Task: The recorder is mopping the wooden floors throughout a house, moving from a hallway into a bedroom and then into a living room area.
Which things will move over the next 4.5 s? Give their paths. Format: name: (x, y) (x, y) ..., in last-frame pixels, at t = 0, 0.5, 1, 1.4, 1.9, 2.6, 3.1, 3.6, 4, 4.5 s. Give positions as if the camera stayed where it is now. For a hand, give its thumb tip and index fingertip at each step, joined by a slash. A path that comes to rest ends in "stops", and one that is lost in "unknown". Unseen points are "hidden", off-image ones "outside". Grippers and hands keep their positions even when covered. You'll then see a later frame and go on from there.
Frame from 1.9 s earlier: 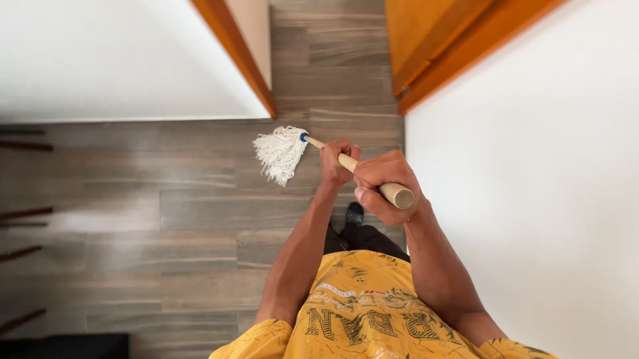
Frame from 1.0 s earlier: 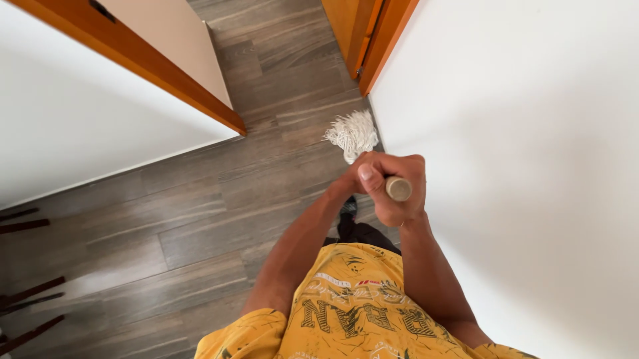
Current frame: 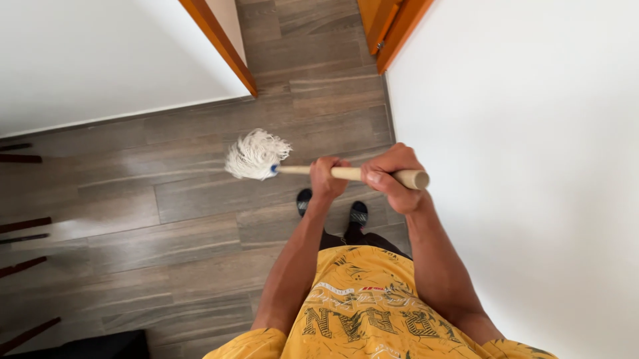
white string mop with wooden handle: (302, 171) (412, 170) (342, 210) (274, 249) (341, 280) (404, 312) (308, 349) outside outside outside
left hand: (346, 161)/(338, 173) (428, 184)/(412, 189) (379, 211)/(374, 208) (320, 225)/(313, 234) (382, 250)/(370, 261) (431, 290)/(421, 290) (349, 311)/(343, 313) (379, 336)/(369, 344) (445, 347)/(427, 351) outside
right hand: (374, 175)/(389, 190) (416, 214)/(436, 229) (387, 237)/(395, 255) (327, 289)/(340, 295) (421, 343)/(422, 347) outside outside outside outside outside

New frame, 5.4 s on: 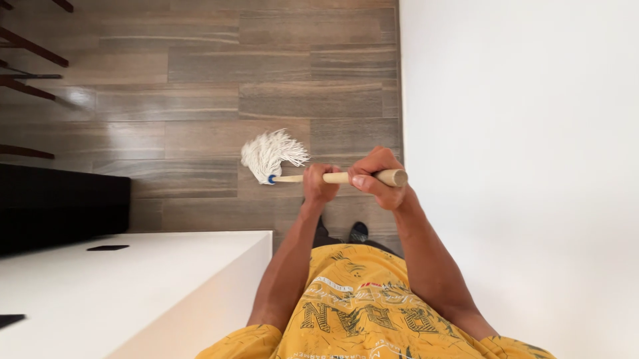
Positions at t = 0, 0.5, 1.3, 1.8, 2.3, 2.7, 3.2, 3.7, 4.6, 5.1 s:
white string mop with wooden handle: (296, 178) (402, 188) (336, 231) (295, 289) (398, 307) (417, 334) outside outside outside outside
left hand: (338, 166)/(332, 173) (432, 196)/(421, 198) (362, 236)/(351, 230) (335, 253)/(328, 262) (428, 290)/(416, 285) (443, 312)/(440, 309) (359, 332)/(351, 332) (373, 355)/(366, 352) outside outside
right hand: (360, 181)/(373, 189) (444, 237)/(448, 243) (361, 280)/(376, 289) (360, 321)/(372, 325) outside outside outside outside outside outside

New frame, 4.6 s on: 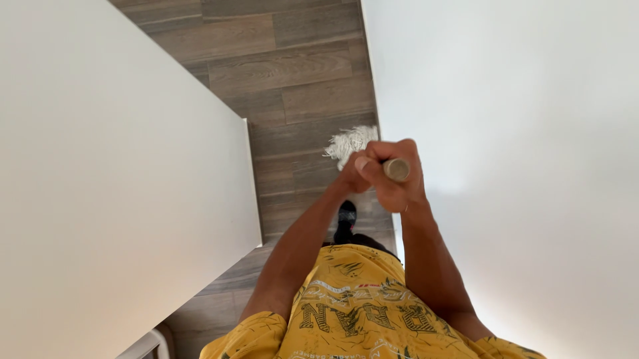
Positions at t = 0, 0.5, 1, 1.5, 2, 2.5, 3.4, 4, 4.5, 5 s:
white string mop with wooden handle: (352, 155) (266, 203) (297, 247) (379, 251) (327, 287) (263, 341) outside outside outside outside
left hand: (385, 174)/(382, 169) (311, 198)/(305, 206) (344, 234)/(335, 229) (408, 249)/(399, 253) (368, 276)/(360, 272) (316, 308)/(314, 308) outside/(428, 347) outside outside outside
right hand: (364, 163)/(382, 179) (298, 245)/(315, 247) (340, 291)/(354, 295) (381, 321)/(393, 331) (356, 345)/(369, 357) outside outside outside outside outside

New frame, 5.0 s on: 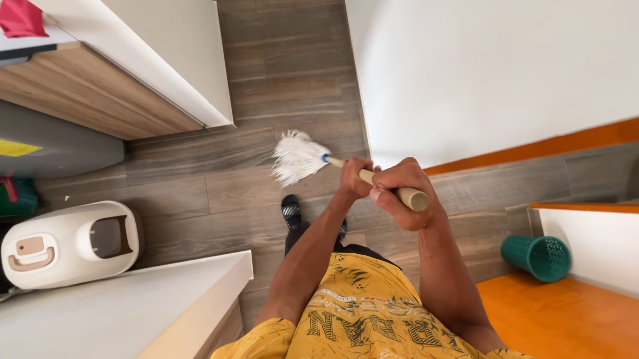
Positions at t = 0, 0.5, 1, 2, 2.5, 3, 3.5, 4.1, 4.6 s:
white string mop with wooden handle: (336, 162) (358, 189) (275, 225) (364, 269) (470, 291) (542, 261) (638, 184) outside outside
left hand: (378, 168)/(366, 179) (391, 205)/(388, 199) (323, 220)/(320, 216) (400, 259)/(388, 263) (480, 288)/(469, 278) (528, 268)/(509, 257) (609, 200)/(577, 203) outside/(617, 106) outside
right hand: (378, 194)/(397, 202) (378, 211)/(391, 227) (320, 254)/(334, 262) (433, 338)/(444, 346) outside outside outside outside outside

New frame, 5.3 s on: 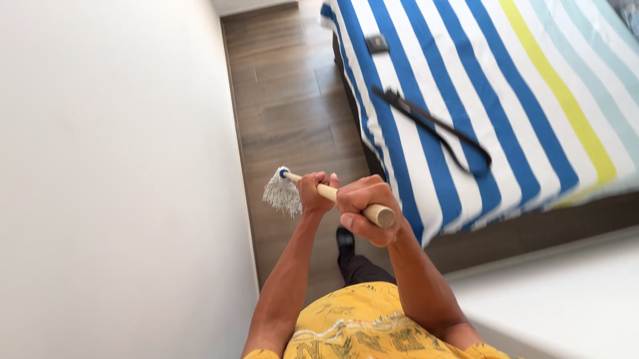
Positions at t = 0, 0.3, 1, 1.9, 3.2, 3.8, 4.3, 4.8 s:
white string mop with wooden handle: (294, 177) (286, 89) outside outside outside outside outside outside
left hand: (335, 174)/(321, 190) (326, 102)/(313, 118) outside outside outside outside outside outside
right hand: (350, 219)/(369, 216) (341, 94)/(358, 92) outside outside outside outside outside outside

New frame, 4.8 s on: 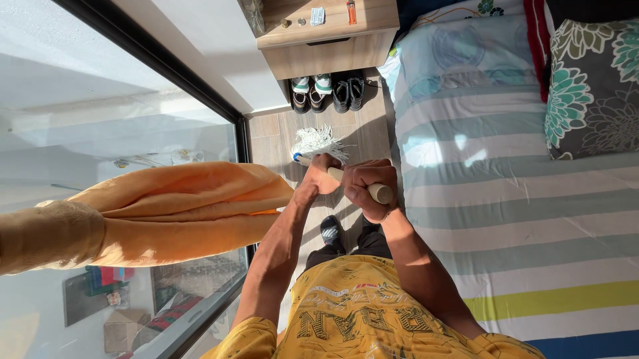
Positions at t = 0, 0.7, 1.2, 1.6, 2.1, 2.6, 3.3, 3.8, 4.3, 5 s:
white string mop with wooden handle: (307, 162) (353, 185) (405, 221) (336, 239) (293, 284) (386, 291) (390, 316) (296, 354) outside outside
left hand: (345, 171)/(336, 175) (389, 187)/(377, 199) (416, 238)/(413, 232) (370, 241)/(359, 235) (334, 253)/(332, 257) (415, 269)/(397, 275) (404, 303)/(393, 297) (337, 317)/(331, 321) (380, 349)/(375, 345) outside
right hand: (348, 190)/(367, 194) (401, 239)/(408, 233) (416, 270)/(427, 275) (367, 293)/(379, 298) (349, 328)/(366, 324) outside outside outside outside outside

